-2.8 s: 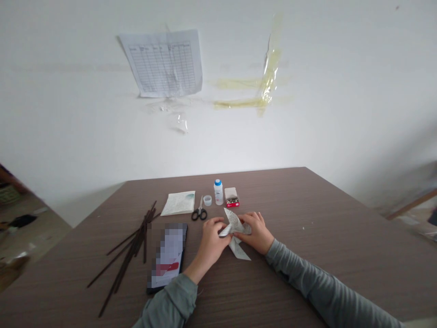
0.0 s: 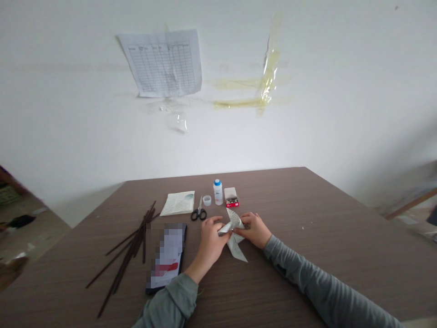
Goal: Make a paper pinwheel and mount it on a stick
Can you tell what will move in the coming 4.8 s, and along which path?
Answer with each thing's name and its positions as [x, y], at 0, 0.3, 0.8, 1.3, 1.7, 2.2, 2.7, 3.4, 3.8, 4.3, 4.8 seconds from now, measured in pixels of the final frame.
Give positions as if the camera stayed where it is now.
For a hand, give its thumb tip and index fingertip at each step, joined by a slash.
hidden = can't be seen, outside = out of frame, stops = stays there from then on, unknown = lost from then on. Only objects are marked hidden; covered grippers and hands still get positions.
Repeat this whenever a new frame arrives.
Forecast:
thin dark brown stick: [144, 242] [144, 242] [144, 242] [144, 242] [144, 242] [144, 242] [144, 242] [144, 242] [146, 235] [148, 226] [150, 217]
left hand: [227, 232]/[227, 233] [226, 232]/[228, 230] [225, 230]/[226, 227] [220, 229]/[222, 229] [220, 232]/[221, 233] [220, 236]/[217, 231] [218, 244]/[217, 235] [210, 237]/[213, 229] [147, 223]/[152, 227] [142, 230]/[144, 235] [148, 226]/[150, 228]
right hand: [231, 232]/[232, 231] [233, 231]/[232, 229] [233, 231]/[233, 229] [238, 226]/[232, 218] [238, 225]/[230, 217] [241, 219]/[237, 214] [252, 233]/[248, 213] [252, 232]/[248, 217] stops

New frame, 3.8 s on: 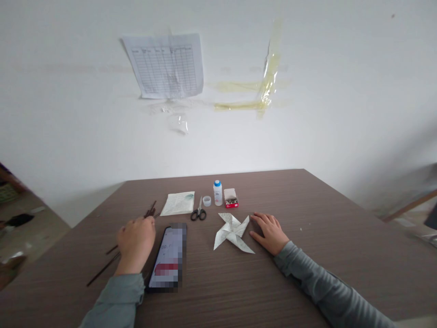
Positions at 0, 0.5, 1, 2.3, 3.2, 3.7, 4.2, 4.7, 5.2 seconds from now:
white paper pinwheel: [232, 232] [232, 232] [232, 232] [232, 232] [232, 233] [233, 231] [241, 221] [246, 225] [245, 223]
thin dark brown stick: [147, 234] [150, 225] [152, 216] [209, 233] [210, 235] [210, 234] [210, 233] [211, 233] [216, 224]
left hand: [149, 222]/[154, 226] [144, 229]/[145, 234] [149, 225]/[152, 227] [202, 233]/[208, 234] [202, 235]/[208, 231] [204, 235]/[208, 232] [206, 233]/[211, 235] [205, 231]/[211, 235] [208, 226]/[216, 227]
right hand: [250, 232]/[247, 218] [251, 232]/[247, 219] [251, 232]/[246, 220] [250, 232]/[247, 219] [234, 229]/[230, 216] [235, 233]/[233, 228] [243, 220]/[241, 219] [247, 223]/[246, 222] [254, 216]/[246, 218]

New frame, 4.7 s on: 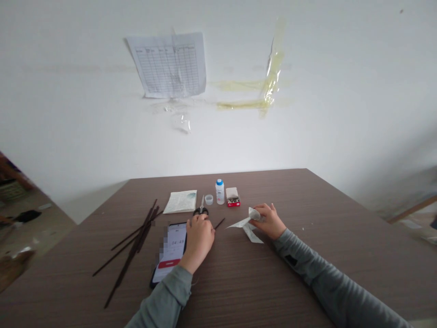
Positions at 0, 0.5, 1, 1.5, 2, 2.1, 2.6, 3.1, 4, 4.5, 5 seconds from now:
white paper pinwheel: [248, 223] [247, 221] [246, 229] [245, 228] [245, 228] [245, 228] [245, 227] [245, 227] [246, 223] [246, 235] [246, 239]
thin dark brown stick: [214, 231] [218, 222] [226, 228] [227, 229] [228, 229] [228, 229] [228, 229] [228, 228] [225, 228] [227, 236] [226, 240]
left hand: [207, 229]/[213, 233] [211, 224]/[218, 225] [219, 228]/[225, 231] [220, 229]/[227, 233] [219, 229]/[228, 232] [220, 229]/[228, 232] [220, 229]/[229, 231] [220, 229]/[228, 231] [218, 228]/[226, 230] [221, 237]/[227, 239] [223, 240]/[226, 243]
right hand: [249, 222]/[248, 220] [256, 215]/[248, 217] [256, 220]/[248, 225] [254, 220]/[247, 223] [253, 218]/[248, 222] [252, 219]/[248, 222] [251, 218]/[246, 219] [251, 219]/[245, 219] [244, 219]/[248, 223] [247, 233]/[247, 231] [246, 237]/[245, 235]

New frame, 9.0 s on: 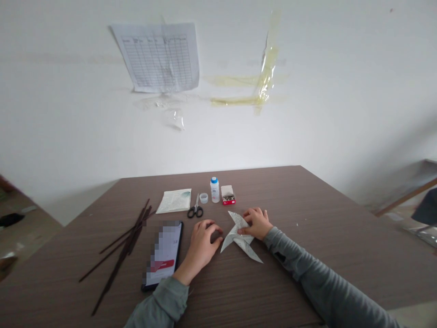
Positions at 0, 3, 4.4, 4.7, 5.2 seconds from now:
white paper pinwheel: [239, 235] [240, 203] [230, 196] [229, 196] [237, 193]
thin dark brown stick: [222, 239] [228, 228] [235, 228] [234, 228] [243, 221]
left hand: [217, 238]/[222, 234] [222, 234]/[222, 238] [229, 239]/[233, 243] [230, 238]/[232, 244] [226, 240]/[228, 242]
right hand: [234, 235]/[237, 231] [238, 215]/[236, 217] [231, 224]/[234, 227] [230, 227]/[232, 230] [240, 220]/[243, 224]

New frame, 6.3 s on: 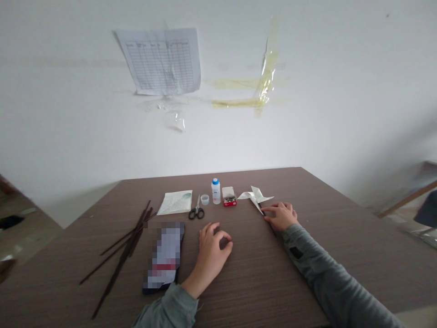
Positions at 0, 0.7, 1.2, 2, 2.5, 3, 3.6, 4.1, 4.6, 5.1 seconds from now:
white paper pinwheel: [255, 198] [272, 194] [283, 191] [290, 191] stops
thin dark brown stick: [264, 214] [283, 209] [296, 206] [306, 210] stops
left hand: [225, 243]/[229, 242] [224, 244]/[227, 243] [224, 246]/[226, 243] [230, 247]/[233, 234] [229, 246]/[232, 235] [189, 213]/[193, 209] [184, 211]/[187, 208] [183, 208]/[184, 214] [181, 211]/[182, 215] [180, 213]/[181, 216]

